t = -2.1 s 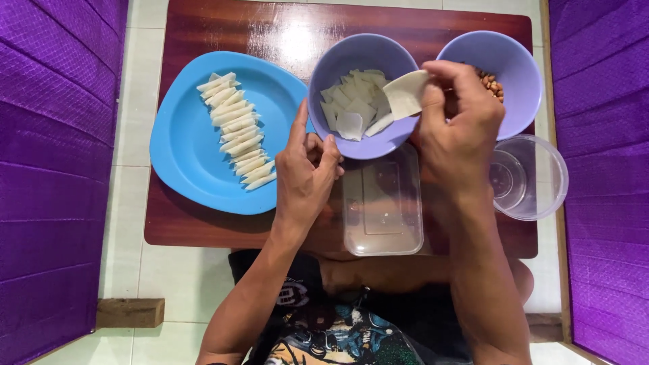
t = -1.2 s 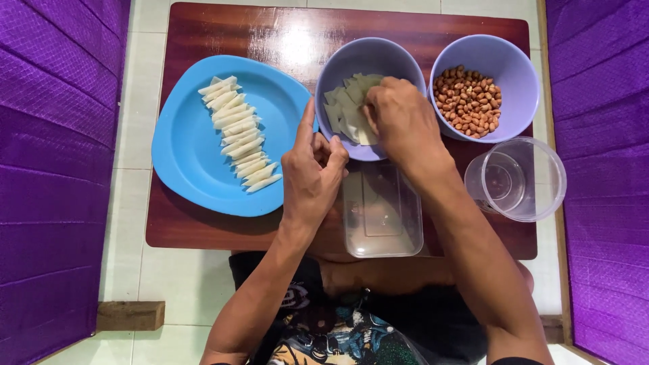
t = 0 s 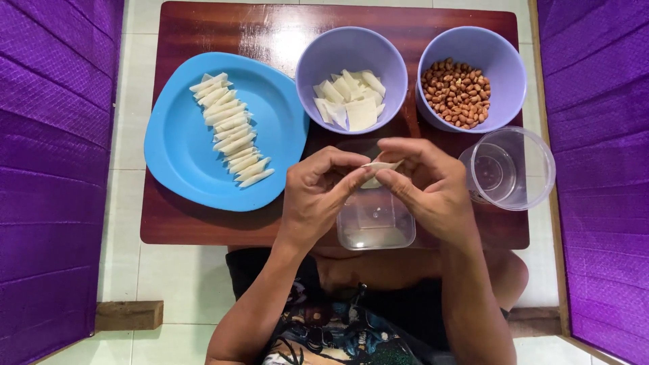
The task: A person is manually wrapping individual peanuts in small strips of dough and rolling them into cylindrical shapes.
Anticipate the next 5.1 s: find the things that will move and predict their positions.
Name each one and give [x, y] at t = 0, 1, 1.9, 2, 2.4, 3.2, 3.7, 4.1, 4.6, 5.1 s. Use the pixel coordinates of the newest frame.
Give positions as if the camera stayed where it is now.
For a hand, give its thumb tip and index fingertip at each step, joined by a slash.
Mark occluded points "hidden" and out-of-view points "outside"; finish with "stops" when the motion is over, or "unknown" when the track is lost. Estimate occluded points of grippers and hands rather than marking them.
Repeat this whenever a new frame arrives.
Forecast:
thin white dough wrapper: [378, 170] [372, 176] [371, 177] [371, 178] [364, 179] [336, 158] [324, 153] [357, 187] [373, 190] [378, 189]
thin white dough wrapper: hidden hidden hidden hidden hidden [367, 170] [385, 106] [351, 96] stops
left hand: [371, 174]/[370, 162] [363, 180]/[369, 170] [361, 183]/[370, 175] [362, 184]/[370, 176] [360, 175]/[366, 172] [312, 150]/[321, 153] [301, 149]/[307, 160] [340, 179]/[343, 186] [367, 186]/[372, 179] [369, 184]/[372, 179]
right hand: [378, 176]/[383, 143] [377, 176]/[373, 170] [378, 178]/[372, 172] [378, 178]/[372, 170] [372, 176]/[364, 168] [385, 179]/[379, 180] [403, 100]/[409, 73] [380, 176]/[384, 137] [387, 188]/[392, 167] [385, 189]/[389, 169]

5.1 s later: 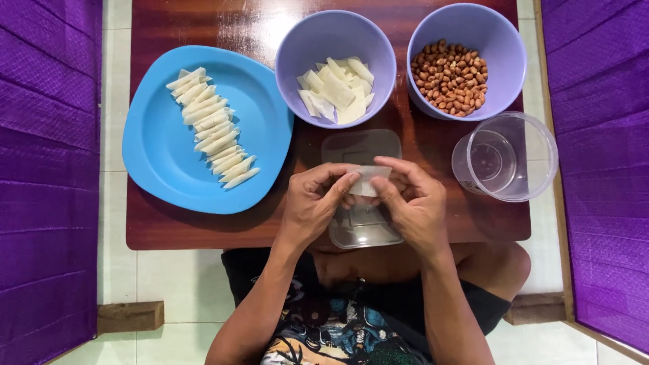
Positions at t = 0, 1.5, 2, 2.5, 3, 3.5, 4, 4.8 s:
thin white dough wrapper: [367, 180] [361, 179] [361, 177] [361, 177] [364, 174] [366, 167] [360, 166] [365, 164]
left hand: [357, 176]/[360, 171] [359, 166]/[363, 164] [363, 171]/[367, 163] [363, 169]/[364, 166] [364, 167]/[367, 163] [368, 170]/[368, 162] [362, 170]/[361, 154] [366, 170]/[367, 162]
right hand: [375, 180]/[377, 160] [368, 172]/[364, 174] [371, 169]/[367, 171] [369, 170]/[367, 166] [367, 166]/[366, 163] [372, 164]/[369, 165] [375, 161]/[374, 158] [369, 165]/[370, 159]

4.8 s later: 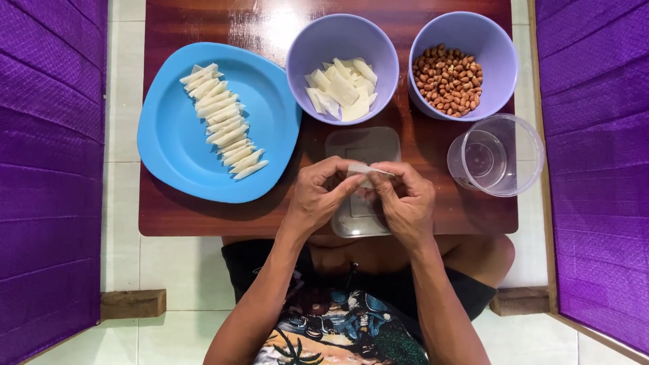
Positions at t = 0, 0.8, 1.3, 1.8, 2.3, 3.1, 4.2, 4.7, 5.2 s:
thin white dough wrapper: [365, 171] [371, 181] [396, 166] [365, 189] [365, 186] [365, 189] [367, 197] [371, 202] [371, 202]
left hand: [366, 177]/[367, 169] [361, 177]/[363, 169] [353, 168]/[358, 160] [357, 200]/[357, 191] [357, 208]/[358, 192] [336, 162]/[339, 142] [347, 202]/[358, 195] [426, 101]/[427, 100] [432, 103]/[432, 97]
right hand: [369, 173]/[370, 167] [366, 180]/[369, 172] [400, 158]/[407, 149] [370, 199]/[372, 195] [373, 195]/[374, 190] [413, 144]/[429, 113] [380, 202]/[382, 193] [430, 104]/[431, 61] [497, 81]/[485, 71]

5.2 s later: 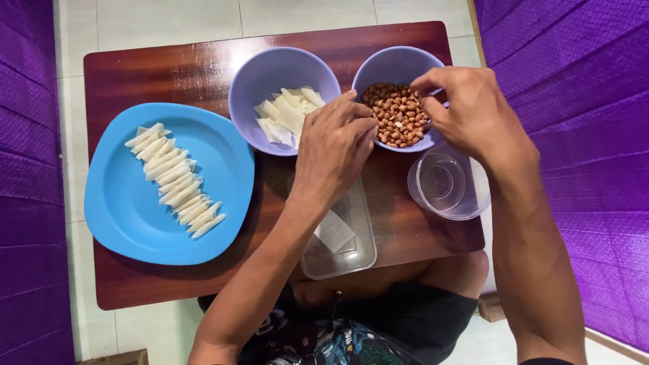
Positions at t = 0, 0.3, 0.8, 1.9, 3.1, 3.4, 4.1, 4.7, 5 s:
left hand: [376, 130]/[376, 125] [375, 130]/[377, 124] [375, 130]/[377, 124] [375, 135]/[377, 122] [330, 251]/[328, 245] [326, 252]/[322, 246] [326, 243]/[322, 242] stops
right hand: [431, 103]/[419, 95] [409, 123]/[405, 116] [414, 115]/[407, 110] [407, 94]/[398, 81] [339, 249]/[332, 245] [340, 247]/[335, 245] [332, 249]/[325, 237] [337, 247]/[331, 247] [334, 243]/[330, 240]

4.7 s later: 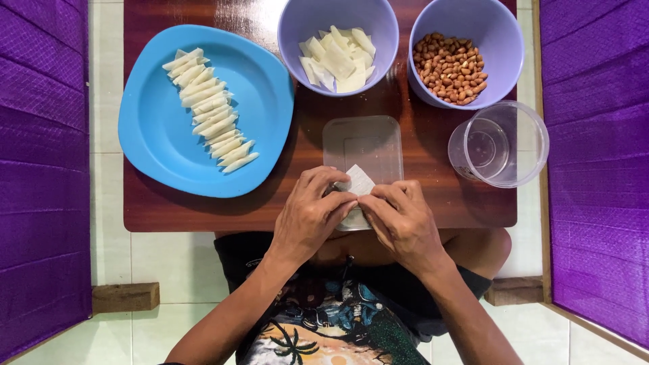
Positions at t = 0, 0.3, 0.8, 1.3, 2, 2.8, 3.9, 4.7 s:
left hand: [353, 201]/[350, 198] [352, 199]/[350, 198] [354, 197]/[353, 194] [353, 195]/[353, 188] [358, 188]/[360, 188] [359, 187]/[359, 183] [360, 179]/[359, 178] [358, 176]/[359, 169]
right hand: [368, 202]/[361, 201] [365, 198]/[360, 195] [367, 201]/[361, 196] [362, 197]/[361, 192] [367, 190]/[367, 190] [369, 185]/[367, 184] [370, 179]/[369, 177] [366, 172]/[367, 170]

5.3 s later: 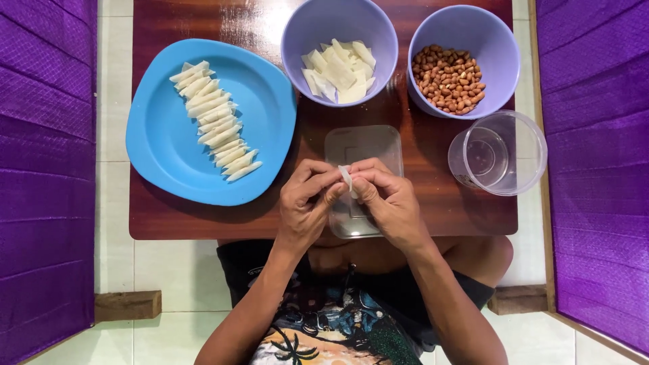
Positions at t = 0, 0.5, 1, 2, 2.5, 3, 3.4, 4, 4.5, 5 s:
thin white dough wrapper: [347, 179] [346, 175] [344, 177] [338, 188] [353, 174] [351, 172] [334, 178] [233, 163] hidden hidden
left hand: [347, 184]/[350, 170] [348, 184]/[347, 175] [350, 183]/[345, 176] [341, 194]/[340, 175] [355, 193]/[354, 188] [332, 186]/[332, 172] [323, 182]/[323, 162] [155, 161]/[170, 141] [140, 157]/[157, 135] [147, 155]/[157, 132]
right hand: [353, 182]/[345, 192] [347, 188]/[347, 169] [353, 184]/[348, 179] [344, 193]/[338, 196] [353, 179]/[337, 183] [354, 172]/[339, 174] [343, 186]/[336, 185] [232, 154]/[230, 159] [197, 151]/[206, 154] [199, 142]/[214, 153]

